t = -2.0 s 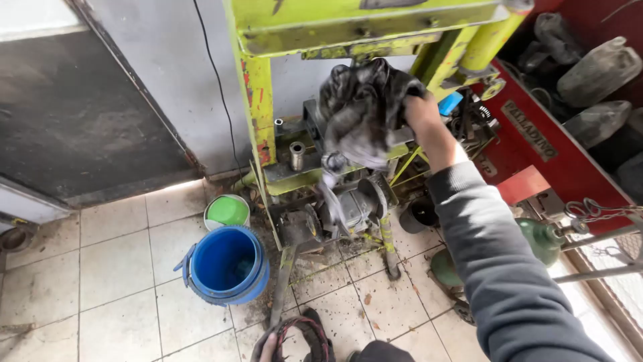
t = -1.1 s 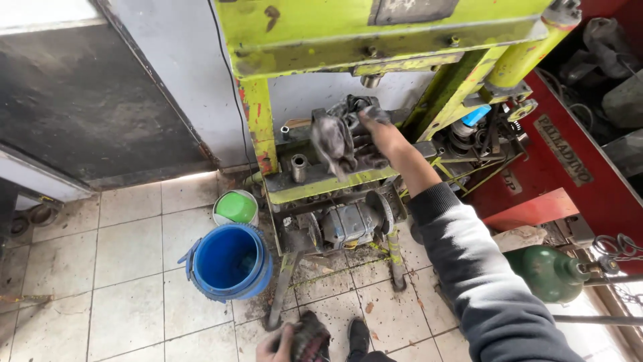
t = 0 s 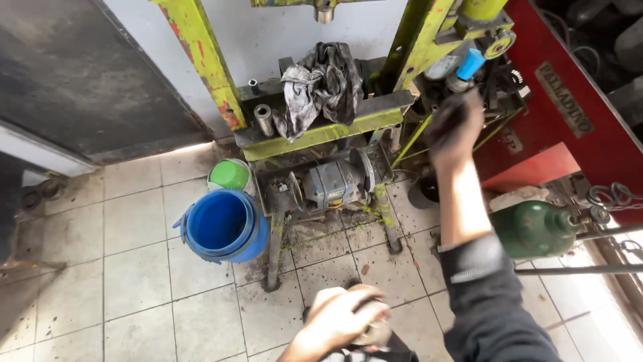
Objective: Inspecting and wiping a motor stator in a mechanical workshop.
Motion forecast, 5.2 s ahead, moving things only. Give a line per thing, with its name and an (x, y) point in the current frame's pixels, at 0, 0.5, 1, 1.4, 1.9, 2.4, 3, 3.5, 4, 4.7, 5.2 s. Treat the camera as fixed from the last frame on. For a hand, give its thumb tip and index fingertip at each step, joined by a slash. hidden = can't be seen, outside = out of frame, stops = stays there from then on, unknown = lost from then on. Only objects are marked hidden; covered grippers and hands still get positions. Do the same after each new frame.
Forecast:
ring-shaped motor stator with copper windings: (368, 324) (271, 326) (291, 263) (305, 264) (315, 260) (320, 254) (308, 248) (316, 254) (323, 246) (319, 246) (312, 244)
left hand: (381, 309)/(384, 297) (263, 315)/(258, 313) (277, 263)/(274, 262) (275, 258)/(278, 255) (306, 237)/(307, 240) (306, 230)/(305, 229) (299, 242)/(292, 241) (277, 228)/(299, 243) (311, 241)/(305, 238) (314, 222)/(312, 223) (307, 220)/(306, 223)
right hand: (466, 101)/(456, 109) (347, 196)/(339, 198) (361, 206)/(354, 200) (325, 235)/(309, 248) (337, 239)/(320, 248) (344, 232)/(323, 242) (334, 231)/(320, 238) (328, 223)/(314, 237) (349, 229)/(344, 236) (343, 227)/(325, 234) (336, 227)/(319, 234)

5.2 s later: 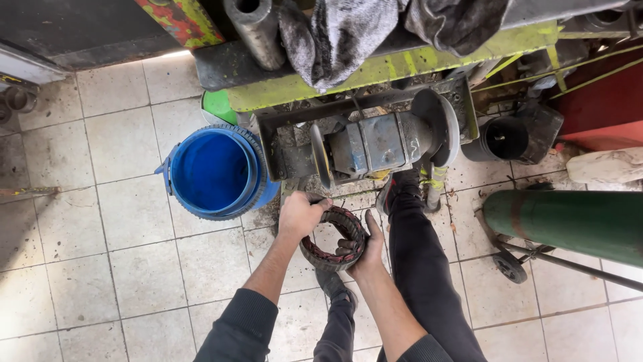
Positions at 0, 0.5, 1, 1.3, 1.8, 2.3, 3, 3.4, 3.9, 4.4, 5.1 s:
ring-shaped motor stator with copper windings: (333, 238) (327, 235) (326, 235) (325, 236) (325, 239) (325, 240) (346, 237) (347, 233) stops
right hand: (369, 215)/(344, 220) (365, 211)/(342, 218) (364, 211)/(340, 218) (363, 212)/(341, 219) (363, 214)/(340, 221) (361, 212)/(337, 219) (374, 194)/(372, 215) (368, 198)/(364, 208) (370, 194)/(365, 205) (371, 194)/(366, 205) (375, 195)/(371, 206)

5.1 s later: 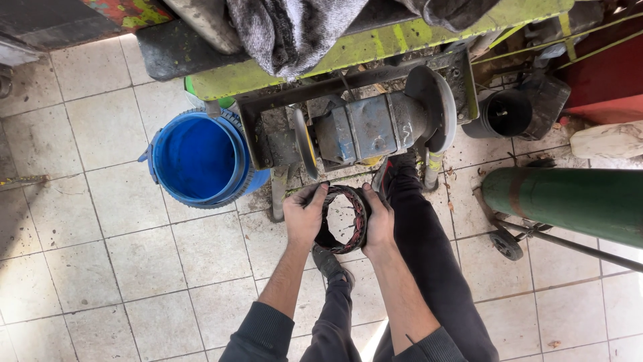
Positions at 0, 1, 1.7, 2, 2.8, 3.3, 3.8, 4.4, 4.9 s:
ring-shaped motor stator with copper windings: (341, 218) (303, 224) (296, 219) (296, 220) (306, 230) (312, 232) (320, 233) (316, 227) (315, 224)
left hand: (326, 189)/(327, 190) (286, 213)/(284, 210) (278, 209)/(277, 213) (281, 210)/(280, 214) (287, 224)/(288, 222) (303, 237)/(282, 236) (301, 231)/(302, 207) (299, 223)/(297, 199) (301, 219)/(298, 197)
right hand: (365, 181)/(361, 192) (328, 194)/(328, 188) (321, 187)/(322, 185) (321, 187)/(322, 184) (333, 198)/(330, 195) (342, 194)/(326, 204) (330, 206)/(332, 194) (324, 201)/(327, 191) (322, 199)/(327, 191)

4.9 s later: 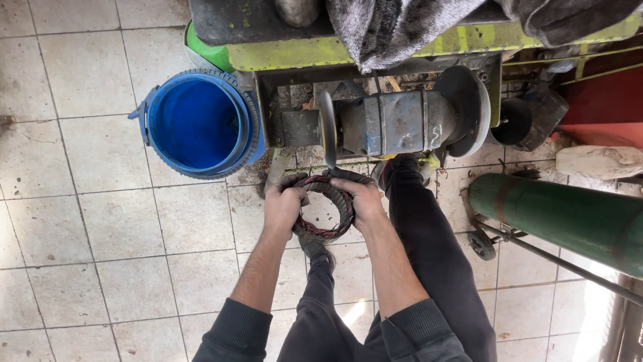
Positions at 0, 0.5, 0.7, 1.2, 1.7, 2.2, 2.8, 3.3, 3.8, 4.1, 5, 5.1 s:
ring-shaped motor stator with copper windings: (321, 208) (322, 207) (321, 207) (320, 208) (320, 221) (340, 219) (329, 208) (328, 208) (325, 209) (326, 217) (332, 212) (332, 211)
left hand: (308, 202)/(306, 178) (306, 200)/(306, 177) (306, 200)/(307, 177) (304, 202)/(304, 179) (311, 227)/(299, 196) (342, 194)/(333, 186) (330, 178)/(326, 174) stops
right hand: (333, 185)/(337, 176) (333, 185)/(337, 177) (332, 185)/(337, 176) (332, 188)/(337, 181) (355, 188)/(334, 183) (388, 195)/(355, 195) (375, 184)/(346, 184) (374, 182)/(346, 183) (368, 183)/(341, 183) (366, 188)/(339, 191) (375, 185)/(343, 187) (373, 184)/(341, 187)

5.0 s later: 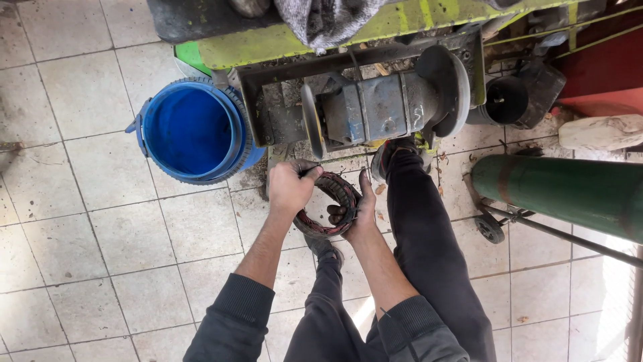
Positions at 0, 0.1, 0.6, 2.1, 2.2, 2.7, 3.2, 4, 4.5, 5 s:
ring-shaped motor stator with copper windings: (325, 204) (325, 203) (323, 202) (335, 212) (335, 211) (343, 203) (345, 192) stops
left hand: (316, 173)/(316, 169) (315, 172)/(315, 167) (313, 171)/(314, 167) (324, 178)/(328, 171) (323, 177)/(326, 171) (325, 175)/(319, 175) (329, 165)/(324, 165) (331, 164)/(327, 165) (333, 165)/(328, 167) (336, 167)/(331, 169)
right hand: (366, 174)/(335, 180) (364, 173)/(333, 179) (362, 173)/(333, 179) (374, 177)/(344, 184) (377, 175)/(345, 182) (359, 159)/(366, 173) (363, 161)/(360, 164) (365, 162)/(361, 165) (373, 163)/(366, 169) (372, 165)/(369, 171)

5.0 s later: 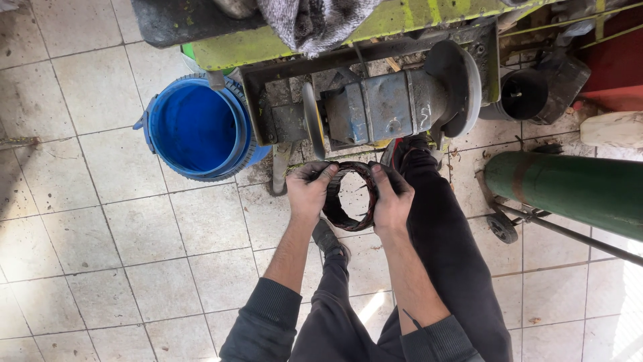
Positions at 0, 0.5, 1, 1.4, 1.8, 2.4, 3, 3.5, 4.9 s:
ring-shaped motor stator with copper windings: (350, 196) (321, 215) (318, 208) (319, 221) (310, 215) (309, 209) (308, 212) (308, 226) (314, 201)
left hand: (337, 168)/(333, 171) (303, 213)/(299, 193) (300, 209)/(300, 197) (298, 219)/(299, 196) (293, 215)/(293, 190) (289, 202)/(289, 180) (288, 208)/(289, 186) (293, 227)/(290, 198) (299, 211)/(288, 192)
right hand: (373, 168)/(371, 173) (348, 183)/(351, 183) (338, 180)/(338, 172) (330, 185)/(333, 176) (326, 181)/(332, 174) (326, 174)/(332, 167) (324, 178)/(329, 170) (320, 190)/(328, 177) (326, 181)/(336, 168)

